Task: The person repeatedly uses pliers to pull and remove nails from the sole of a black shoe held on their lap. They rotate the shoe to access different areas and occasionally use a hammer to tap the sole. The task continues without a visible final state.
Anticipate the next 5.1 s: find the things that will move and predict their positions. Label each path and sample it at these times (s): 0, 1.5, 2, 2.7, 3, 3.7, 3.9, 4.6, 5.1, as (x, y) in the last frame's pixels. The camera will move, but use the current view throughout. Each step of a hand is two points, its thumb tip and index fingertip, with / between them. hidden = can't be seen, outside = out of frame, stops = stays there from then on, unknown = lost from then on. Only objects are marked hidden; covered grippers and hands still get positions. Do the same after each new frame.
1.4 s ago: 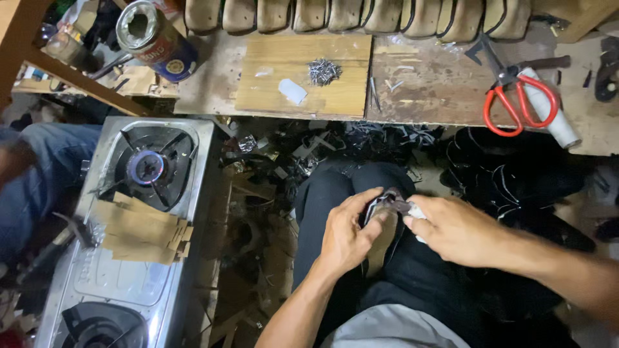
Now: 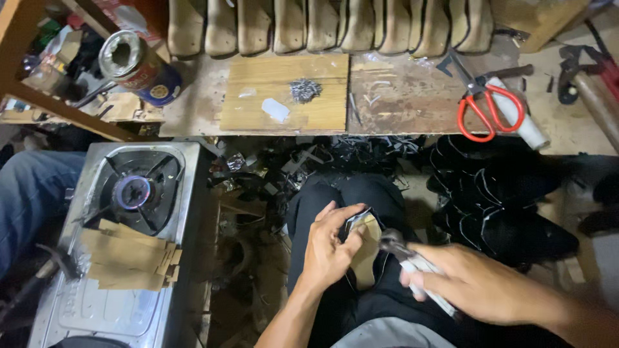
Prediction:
black shoe on a wooden last: (366, 251) (367, 247) (369, 252) (360, 252) (359, 249) (352, 238) (351, 241) (343, 235) (362, 218)
pliers with white-wrapped handles: (414, 266) (375, 228) (380, 234) (367, 245) (373, 243) (348, 219) (343, 222) (398, 284) (389, 277)
left hand: (359, 232)/(361, 208) (358, 222)/(368, 200) (364, 222)/(373, 201) (357, 212)/(363, 205) (349, 222)/(353, 202) (340, 224)/(345, 194) (342, 222)/(346, 191) (330, 217)/(330, 191) (308, 185)/(295, 155)
right hand: (412, 278)/(408, 274) (391, 235)/(400, 239) (394, 239)/(411, 249) (380, 240)/(391, 242) (382, 239)/(388, 251) (395, 235)/(393, 223) (371, 236)/(380, 235) (413, 287)/(420, 282) (413, 231)/(397, 223)

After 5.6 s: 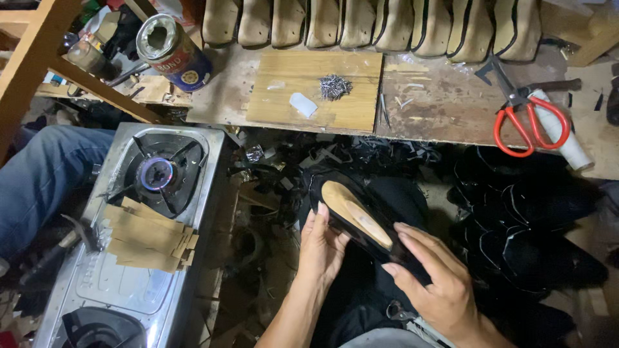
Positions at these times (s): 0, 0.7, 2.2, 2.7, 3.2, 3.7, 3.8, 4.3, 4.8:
black shoe on a wooden last: (366, 224) (363, 226) (375, 286) (376, 292) (388, 307) (385, 220) (382, 221) (379, 225) (374, 226)
pliers with white-wrapped handles: (414, 324) (414, 324) (414, 324) (414, 324) (414, 324) (416, 322) (419, 323) (447, 284) (439, 228)
left hand: (320, 206)/(331, 197) (319, 215)/(329, 204) (348, 271)/(358, 265) (344, 271)/(345, 273) (346, 292)/(412, 286) (400, 249)/(392, 214) (398, 248)/(397, 218) (401, 247)/(396, 220) (400, 242)/(396, 226)
right hand: (389, 264)/(403, 229) (384, 264)/(396, 231) (402, 264)/(396, 255) (408, 273)/(411, 268) (423, 273)/(416, 274) (417, 341)/(424, 303) (423, 344)/(422, 305) (435, 298)/(435, 271) (428, 230)/(421, 231)

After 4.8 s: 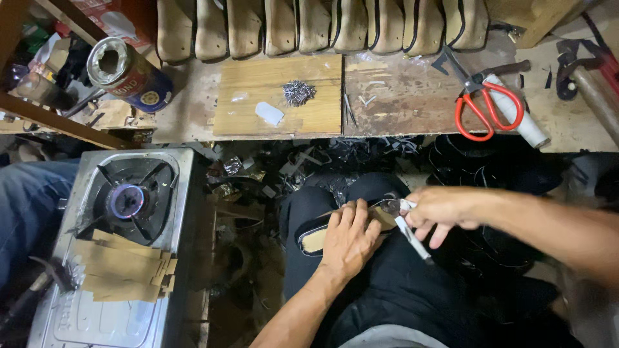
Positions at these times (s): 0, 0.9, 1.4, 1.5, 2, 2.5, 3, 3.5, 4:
black shoe on a wooden last: (353, 224) (354, 221) (353, 220) (355, 219) (351, 216) (344, 224) (353, 197) (349, 207) (351, 204)
pliers with white-wrapped handles: (407, 220) (404, 219) (404, 226) (425, 212) (401, 223) (424, 216) (381, 239) (353, 257) (345, 247)
left hand: (380, 238)/(374, 221) (383, 234)/(378, 217) (380, 235)/(375, 218) (381, 232)/(375, 214) (379, 232)/(373, 213) (398, 219)/(394, 184) (324, 223)/(313, 201) (324, 246)/(316, 231) (322, 238)/(316, 224)
right hand: (405, 222)/(400, 224) (404, 226)/(410, 225) (400, 226)/(398, 235) (413, 216)/(406, 221) (395, 224)/(398, 242) (417, 214)/(410, 228) (378, 242)/(369, 242) (353, 263)/(349, 256) (341, 250)/(343, 234)

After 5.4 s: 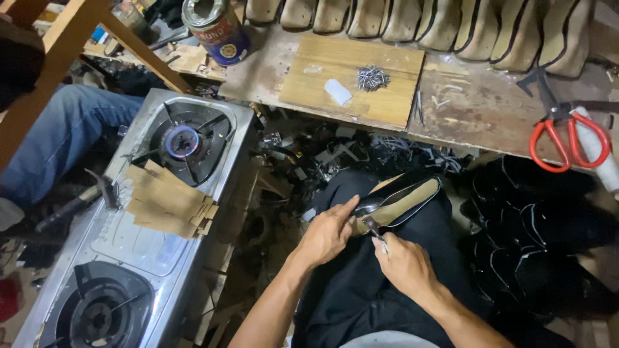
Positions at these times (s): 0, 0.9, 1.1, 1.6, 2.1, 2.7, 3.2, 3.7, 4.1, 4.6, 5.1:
black shoe on a wooden last: (392, 201) (264, 163) (219, 153) (337, 234) (409, 254) (412, 257) (424, 262) stops
pliers with white-wrapped handles: (380, 238) (306, 153) (246, 144) (390, 222) (442, 240) (440, 243) (458, 243) (457, 252) (456, 247) (460, 249) (449, 261)
left hand: (349, 224)/(357, 196) (243, 233)/(229, 205) (271, 250)/(263, 226) (308, 209)/(305, 181) (416, 238)/(405, 203) (415, 227)/(421, 203) (431, 238)/(426, 208) (424, 232)/(424, 208) (429, 233)/(429, 208) (436, 231)/(433, 212) (430, 230)/(433, 215)
right hand: (378, 241)/(385, 246) (297, 169)/(305, 144) (241, 152)/(244, 130) (379, 221)/(380, 231) (441, 249)/(429, 235) (446, 257)/(440, 228) (473, 260)/(453, 231) (449, 263)/(445, 244) (467, 265)/(456, 227) (466, 270)/(459, 234) (447, 269)/(454, 236)

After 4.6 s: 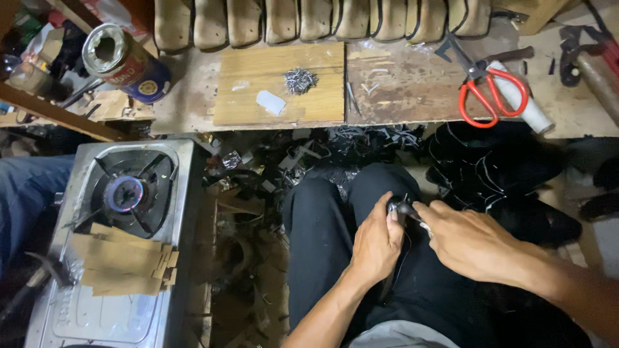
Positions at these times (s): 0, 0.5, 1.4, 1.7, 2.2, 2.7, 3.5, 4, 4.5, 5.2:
black shoe on a wooden last: (395, 246) (391, 248) (393, 249) (393, 254) (393, 254) (385, 256) (369, 248) stops
pliers with white-wrapped handles: (422, 221) (416, 235) (409, 237) (424, 245) (425, 236) (408, 242) (419, 277) stops
red-handled scissors: (482, 79) (482, 79) (482, 79) (482, 79) (482, 79) (482, 79) (477, 76) (410, 86) (410, 79) (410, 79)
hammer with white handle: (517, 95) (517, 95) (517, 95) (517, 95) (517, 95) (517, 95) (517, 95) (517, 95) (472, 128) (432, 230)
left hand: (394, 212)/(388, 193) (387, 212)/(390, 195) (385, 211)/(387, 199) (385, 218)/(383, 203) (393, 232)/(388, 206) (379, 213)/(381, 210) (351, 195)/(357, 193) (353, 197)/(359, 194) (338, 182)/(373, 186) (328, 184)/(369, 183)
right hand: (433, 240)/(418, 207) (418, 244)/(415, 209) (411, 247)/(410, 214) (415, 254)/(424, 255) (421, 248)/(425, 243) (405, 248)/(407, 244) (481, 104)/(494, 68) (439, 95)/(443, 80) (460, 144)/(473, 111) (393, 232)/(402, 227)

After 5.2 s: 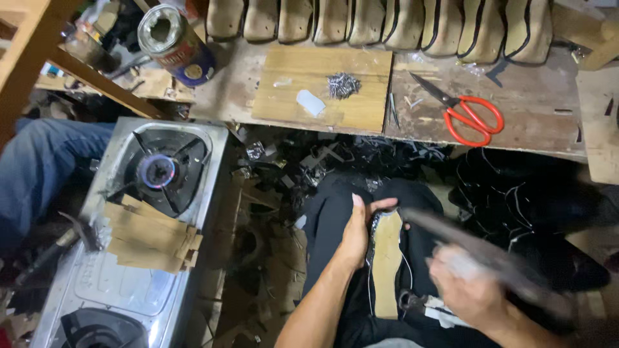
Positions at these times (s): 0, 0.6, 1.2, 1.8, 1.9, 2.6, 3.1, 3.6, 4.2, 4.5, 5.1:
black shoe on a wooden last: (387, 263) (386, 265) (385, 264) (383, 262) (385, 263) (374, 260) (358, 239) (106, 203) (332, 254) (373, 267) (401, 276)
pliers with white-wrapped handles: (433, 309) (433, 309) (433, 309) (433, 309) (433, 309) (433, 309) (438, 275) (445, 260) (483, 219) (429, 279) (464, 273)
hammer with white handle: (466, 269) (470, 285) (423, 255) (441, 241) (436, 226) (512, 110) stops
left hand: (355, 197)/(395, 202) (350, 196)/(395, 200) (348, 195)/(391, 194) (351, 196)/(387, 193) (353, 197)/(388, 193) (368, 208)/(368, 206) (351, 219)/(338, 193) (150, 169)/(121, 139) (323, 241)/(311, 196) (376, 257)/(365, 213) (404, 284)/(402, 238)
right hand: (415, 257)/(425, 252) (430, 276)/(434, 256) (416, 275)/(413, 258) (422, 244)/(427, 243) (424, 239)/(437, 227) (445, 247)/(441, 229) (426, 271)/(428, 258) (425, 258)/(429, 242) (462, 235)/(438, 190) (419, 281)/(413, 281) (461, 274)/(434, 264)

